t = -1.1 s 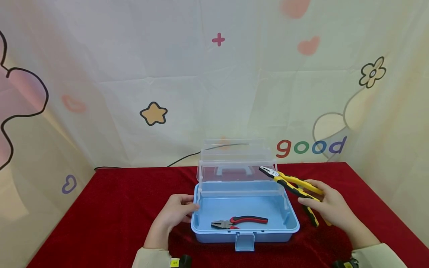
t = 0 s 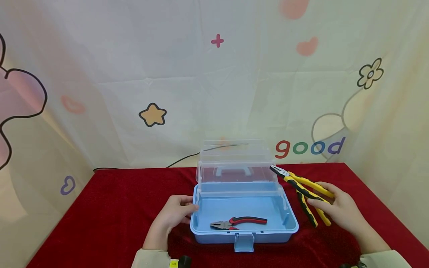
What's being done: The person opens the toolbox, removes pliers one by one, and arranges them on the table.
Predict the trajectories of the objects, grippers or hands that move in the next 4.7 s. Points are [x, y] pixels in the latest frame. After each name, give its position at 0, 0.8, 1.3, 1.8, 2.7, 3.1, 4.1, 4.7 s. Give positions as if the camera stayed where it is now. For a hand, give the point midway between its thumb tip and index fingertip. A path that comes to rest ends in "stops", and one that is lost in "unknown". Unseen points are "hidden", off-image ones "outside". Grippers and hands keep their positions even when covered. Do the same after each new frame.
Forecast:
yellow and black pliers: [299, 182] [309, 183] [314, 183] [321, 184] [326, 188] [326, 188] [325, 190] [325, 192]
right hand: [306, 187] [314, 187] [319, 189] [323, 190] [330, 192] [331, 192] [329, 193] [328, 197]

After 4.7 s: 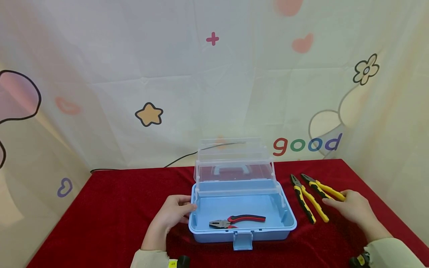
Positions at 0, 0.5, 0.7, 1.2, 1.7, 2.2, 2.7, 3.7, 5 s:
right hand: [325, 194] [324, 198] [323, 201] [323, 205] [322, 196] [310, 187] [297, 189] [276, 192] [257, 203]

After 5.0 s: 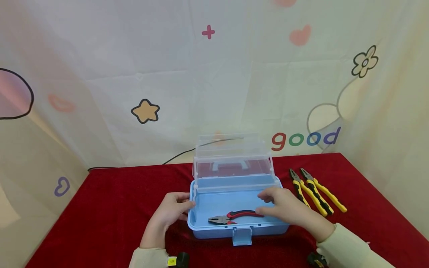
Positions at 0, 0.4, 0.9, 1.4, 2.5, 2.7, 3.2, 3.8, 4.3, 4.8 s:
red and black pliers: [235, 217] [235, 217] [235, 217] [235, 217] [235, 217] [236, 212] [236, 210] [237, 209] stops
right hand: [256, 199] [254, 202] [252, 204] [251, 208] [253, 213] [252, 211] [250, 209] [250, 210] [252, 207] [250, 203]

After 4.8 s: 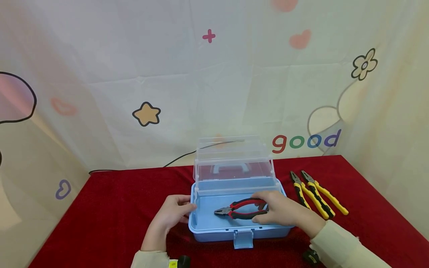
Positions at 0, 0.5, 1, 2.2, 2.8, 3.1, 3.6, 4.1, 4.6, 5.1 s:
red and black pliers: [241, 210] [242, 209] [246, 208] [252, 204] [260, 200] [263, 199] [269, 195] [278, 191] [287, 187] [296, 186]
right hand: [251, 205] [253, 205] [257, 205] [265, 203] [273, 201] [276, 200] [282, 197] [290, 195] [299, 192] [307, 190]

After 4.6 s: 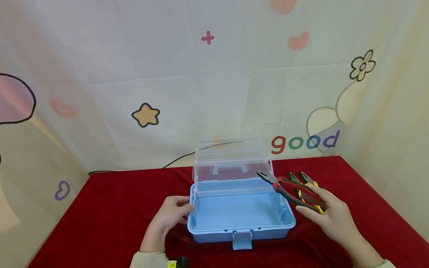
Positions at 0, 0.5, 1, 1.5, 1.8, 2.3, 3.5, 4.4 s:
red and black pliers: [286, 188] [294, 187] [303, 184] [310, 184] [317, 184] [326, 182] [333, 181] hidden
right hand: [298, 192] [305, 190] [312, 189] [319, 189] [323, 188] [330, 187] [335, 183] unknown

